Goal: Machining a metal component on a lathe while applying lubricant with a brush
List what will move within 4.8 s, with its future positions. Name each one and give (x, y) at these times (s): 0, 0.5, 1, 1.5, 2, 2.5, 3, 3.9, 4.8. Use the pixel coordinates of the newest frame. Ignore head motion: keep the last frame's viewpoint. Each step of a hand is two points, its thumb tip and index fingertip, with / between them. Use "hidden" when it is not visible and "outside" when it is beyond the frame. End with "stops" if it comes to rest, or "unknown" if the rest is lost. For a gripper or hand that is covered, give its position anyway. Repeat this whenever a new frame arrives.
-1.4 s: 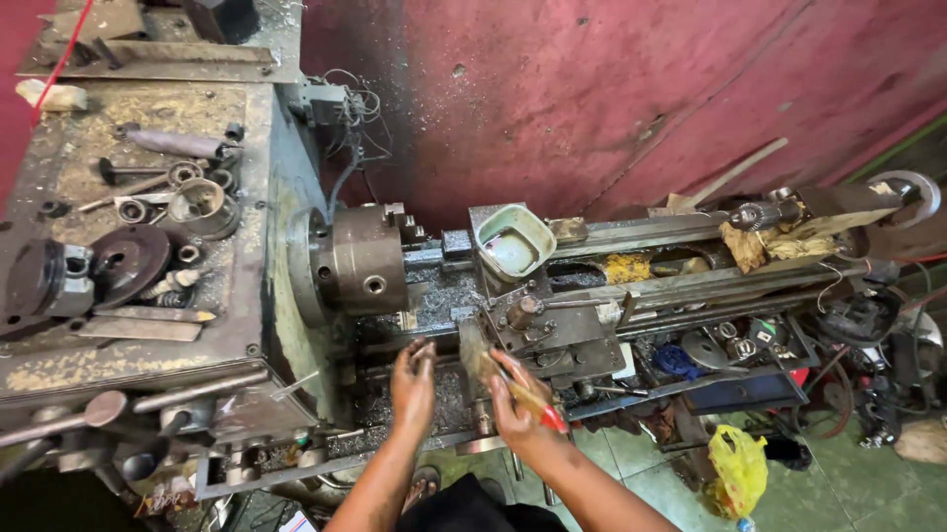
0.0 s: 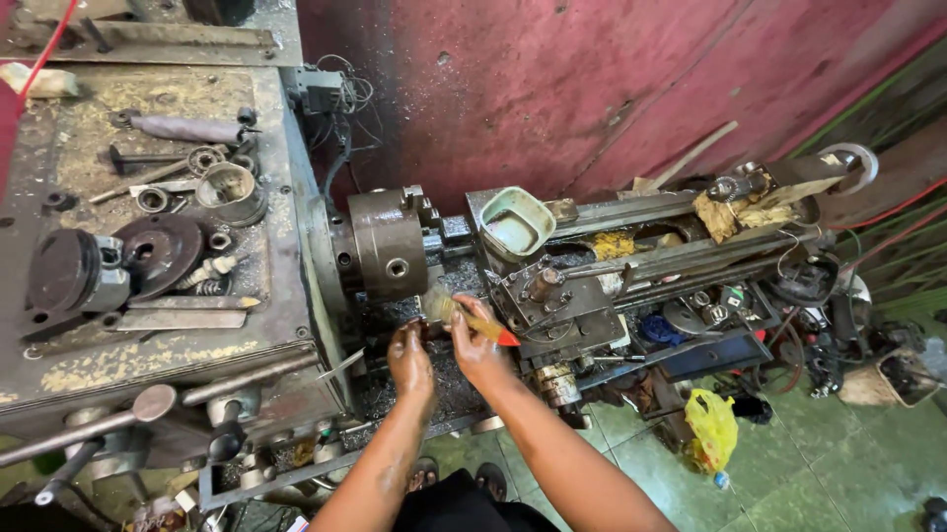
wooden brush with red tip: (471, 321) (468, 315) (464, 297) (457, 283) (433, 261) (459, 284) (463, 279) (471, 294) (478, 267)
left hand: (416, 327)/(414, 323) (413, 322)/(380, 299) (393, 278)/(383, 243) (423, 301)/(401, 269) (415, 293)/(398, 272) (421, 304)/(399, 276) (433, 310)/(399, 269) (423, 199)/(408, 178) (415, 178)/(414, 194)
right hand: (454, 318)/(448, 307) (452, 304)/(449, 292) (447, 284)/(444, 268) (440, 271)/(439, 254) (412, 252)/(408, 235) (446, 275)/(442, 257) (447, 268)/(446, 250) (447, 277)/(448, 259) (462, 256)/(456, 244)

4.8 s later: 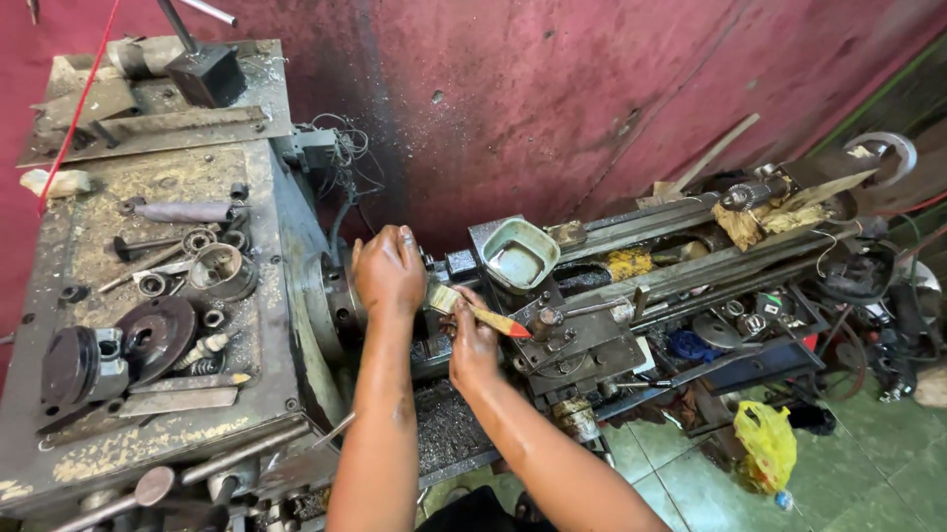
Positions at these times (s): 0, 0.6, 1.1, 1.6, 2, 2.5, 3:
wooden brush with red tip: (476, 312) (470, 326) (468, 329) (456, 279) (461, 292) (451, 250) (468, 258)
left hand: (403, 233)/(406, 246) (401, 237)/(401, 242) (380, 244)/(402, 237) (379, 249)/(406, 236) (381, 247)/(406, 235) (386, 245)/(405, 235) (393, 242)/(404, 239)
right hand: (458, 303)/(452, 291) (451, 329)/(446, 321) (463, 329)/(455, 324) (438, 274)/(437, 255) (448, 290)/(447, 268) (436, 248)/(435, 231) (458, 251)/(452, 243)

